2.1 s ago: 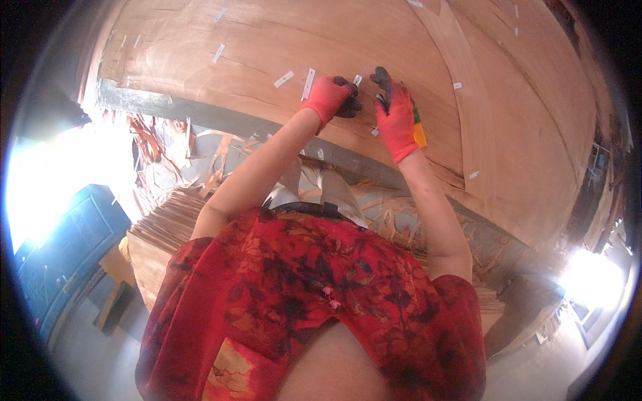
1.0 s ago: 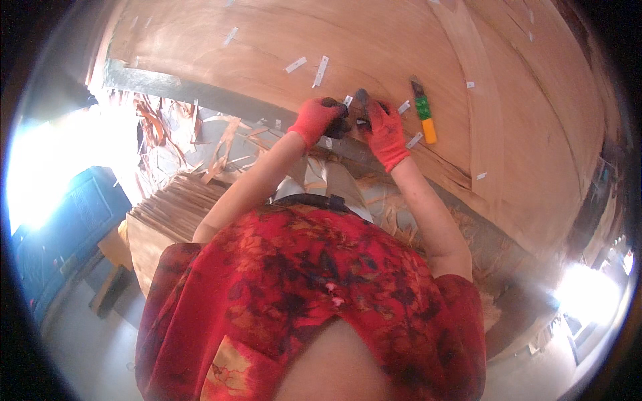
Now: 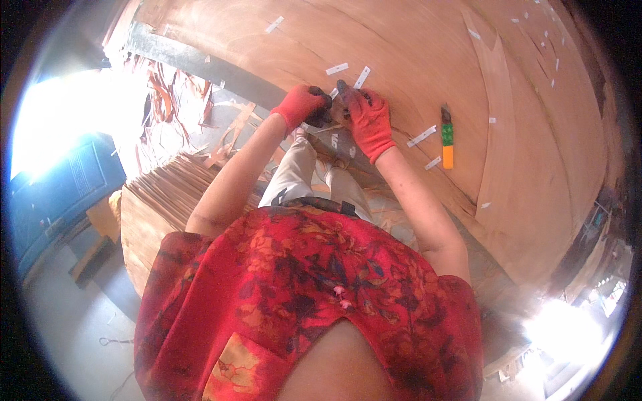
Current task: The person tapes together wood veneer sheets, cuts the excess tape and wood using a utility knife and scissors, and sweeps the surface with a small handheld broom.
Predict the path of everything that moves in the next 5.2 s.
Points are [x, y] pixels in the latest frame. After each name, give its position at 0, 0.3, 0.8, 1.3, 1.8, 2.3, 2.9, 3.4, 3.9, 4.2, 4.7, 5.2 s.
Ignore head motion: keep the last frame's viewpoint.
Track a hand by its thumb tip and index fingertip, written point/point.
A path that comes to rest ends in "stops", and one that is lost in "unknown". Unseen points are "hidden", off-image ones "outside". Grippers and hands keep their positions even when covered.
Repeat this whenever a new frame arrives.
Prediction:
green and yellow utility knife: [447, 137] [447, 137] [445, 135] [431, 138] [489, 201] [497, 187] [404, 57] [142, 101] [179, 6] outside [149, 0] [159, 47]
long wood veneer strip: [504, 125] [504, 125] [504, 125] [504, 125] [497, 136] [500, 116] [405, 63] [163, 43] [160, 46] [148, 47] [124, 40] [132, 60]
left hand: [328, 100]/[328, 106] [314, 99]/[310, 108] [249, 125]/[253, 126] [279, 125]/[281, 115] [291, 128]/[296, 120] [278, 142]/[281, 132] [200, 117]/[205, 109] [131, 58]/[160, 47] [129, 54]/[137, 46] [111, 54]/[118, 46] [80, 48]/[86, 43] [120, 62]/[128, 56]
right hand: [351, 109]/[341, 85] [345, 117]/[328, 102] [438, 149]/[453, 134] [428, 146]/[441, 139] [476, 199]/[490, 200] [491, 191]/[502, 187] [391, 63]/[401, 49] [152, 91]/[149, 84] [176, 21]/[185, 10] [186, 4]/outside [145, 12]/[157, 1] [153, 58]/[165, 48]

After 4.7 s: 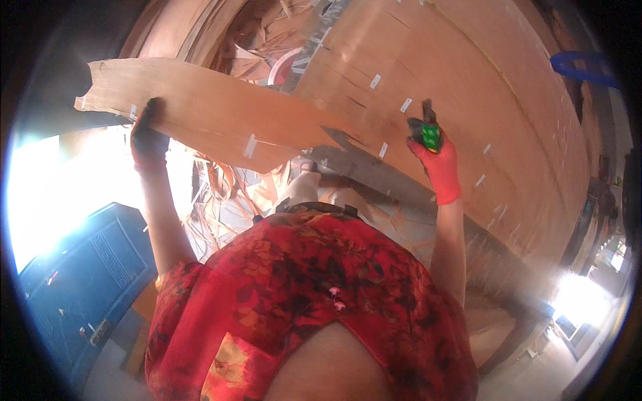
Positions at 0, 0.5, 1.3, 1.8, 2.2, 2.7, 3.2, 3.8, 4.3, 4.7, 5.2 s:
green and yellow utility knife: [430, 134] [389, 178] [448, 158] [416, 203] [412, 191] [429, 140] [423, 139] [422, 138] [433, 139] [404, 147] [408, 142]
long wood veneer strip: [229, 112] [294, 162] [146, 68] [351, 116] [356, 133] [365, 116] [356, 121] [363, 122] [362, 119] stops
left hand: [149, 109]/[157, 100] [261, 157]/[270, 149] [125, 74]/[117, 72] [369, 145]/[375, 133] [374, 154]/[378, 150] [369, 149]/[376, 122] [358, 146]/[352, 117] [353, 145]/[353, 117] [355, 145]/[354, 119] [357, 146]/[355, 119] [348, 109]/[338, 83]
right hand: [410, 141]/[416, 126] [382, 188]/[387, 175] [430, 161]/[434, 150] [419, 206]/[418, 192] [423, 188]/[425, 185] [427, 155]/[425, 147] [423, 156]/[421, 151] [424, 152]/[423, 148] [430, 149]/[431, 139] [397, 157]/[398, 145] [397, 153]/[400, 145]

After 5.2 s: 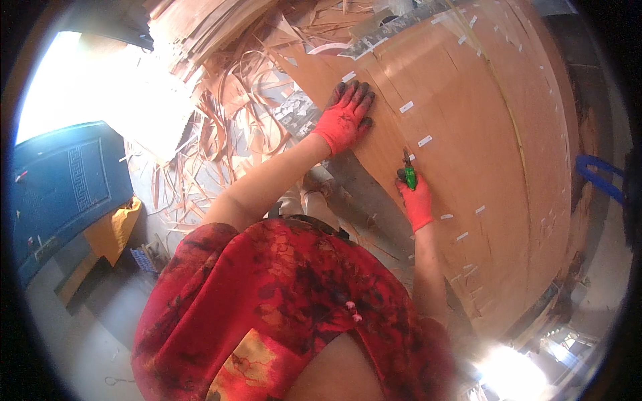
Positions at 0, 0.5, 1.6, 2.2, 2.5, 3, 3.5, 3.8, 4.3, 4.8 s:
green and yellow utility knife: [410, 175] [402, 156] [361, 78] [387, 129] [391, 142] [390, 240] [376, 141] [377, 148] stops
long wood veneer strip: [373, 135] [375, 134] [369, 140] [369, 140] [369, 140] [369, 140] [364, 146] [363, 141] [356, 136] [356, 136]
thin veneer offcut: hidden hidden hidden hidden hidden hidden hidden hidden [477, 105] outside
left hand: [369, 121]/[371, 93] [368, 121]/[369, 95] [357, 108]/[357, 85] [354, 105]/[359, 81] [353, 102]/[366, 88] [351, 101]/[365, 87] [349, 99]/[358, 77] [349, 101]/[356, 77] [351, 105]/[357, 83] [352, 122]/[360, 96]
right hand: [397, 182]/[403, 176] [398, 159]/[399, 152] [370, 92]/[362, 71] [393, 143]/[389, 119] [396, 158]/[393, 134] [386, 249]/[396, 229] [379, 167]/[394, 145] [404, 166]/[415, 149] [483, 102]/[484, 98] outside

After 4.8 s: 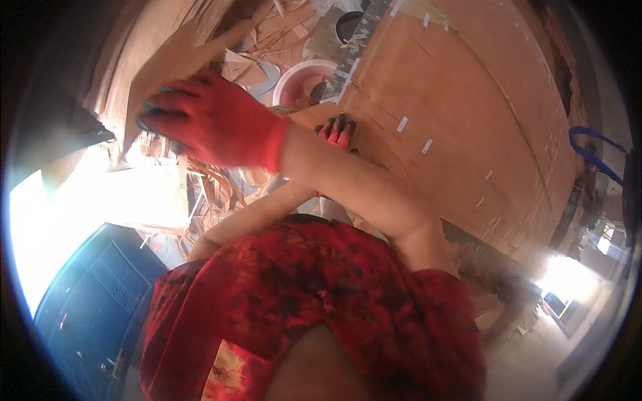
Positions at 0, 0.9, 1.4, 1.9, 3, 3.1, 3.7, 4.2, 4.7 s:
long white paper tape strip: hidden hidden outside outside [162, 8] [166, 8] outside [353, 16] [366, 33]
left hand: [358, 158]/[354, 128] [276, 59]/[281, 58] outside outside outside outside [271, 14]/[283, 20] [305, 22]/[308, 29] [341, 45]/[336, 47]
right hand: [225, 101]/[202, 82] [360, 140]/[367, 127] [361, 150]/[369, 136] [358, 158]/[370, 146] outside outside outside [417, 21]/[426, 22] [334, 56]/[347, 44]

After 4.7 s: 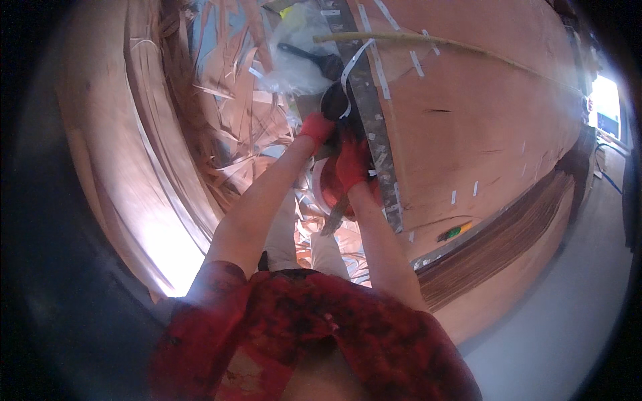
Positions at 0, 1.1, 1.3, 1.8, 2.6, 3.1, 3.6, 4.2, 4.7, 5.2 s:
long white paper tape strip: [346, 90] [306, 120] [338, 98] [331, 142] [398, 293] [395, 288] [446, 290] [430, 251] [404, 233] [404, 233]
left hand: [334, 121]/[327, 121] [272, 95]/[280, 85] [276, 56]/[285, 31] [321, 126]/[335, 115] [400, 296]/[404, 289] [419, 304]/[424, 289] [443, 302]/[446, 291] [427, 265]/[429, 259] [410, 253]/[409, 249] [405, 249]/[405, 245]
right hand: [343, 147]/[344, 125] [322, 152]/[325, 142] [344, 129]/[356, 124] [328, 182]/[329, 178] [399, 322]/[400, 316] [404, 296]/[406, 282] [451, 291]/[443, 284] [437, 238]/[434, 230] [405, 207]/[400, 200] [411, 208]/[408, 198]

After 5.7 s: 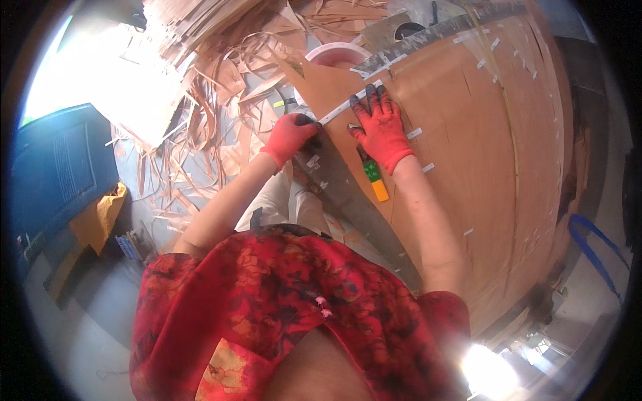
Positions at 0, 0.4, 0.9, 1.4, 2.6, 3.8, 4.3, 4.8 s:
long white paper tape strip: [339, 110] [323, 121] [274, 123] [390, 147] [376, 197] [345, 195] [338, 167] [305, 157]
left hand: [318, 128]/[315, 130] [306, 134]/[302, 138] [270, 121]/[269, 122] [386, 149]/[381, 154] [366, 205]/[366, 202] [380, 182]/[371, 183] [332, 175]/[332, 178] [305, 157]/[298, 166]
right hand: [352, 128]/[354, 99] [343, 136]/[341, 103] [330, 148]/[324, 123] [398, 167]/[404, 151] [383, 208]/[406, 194] [384, 192]/[384, 178] [381, 194]/[389, 180] [367, 180]/[374, 165]

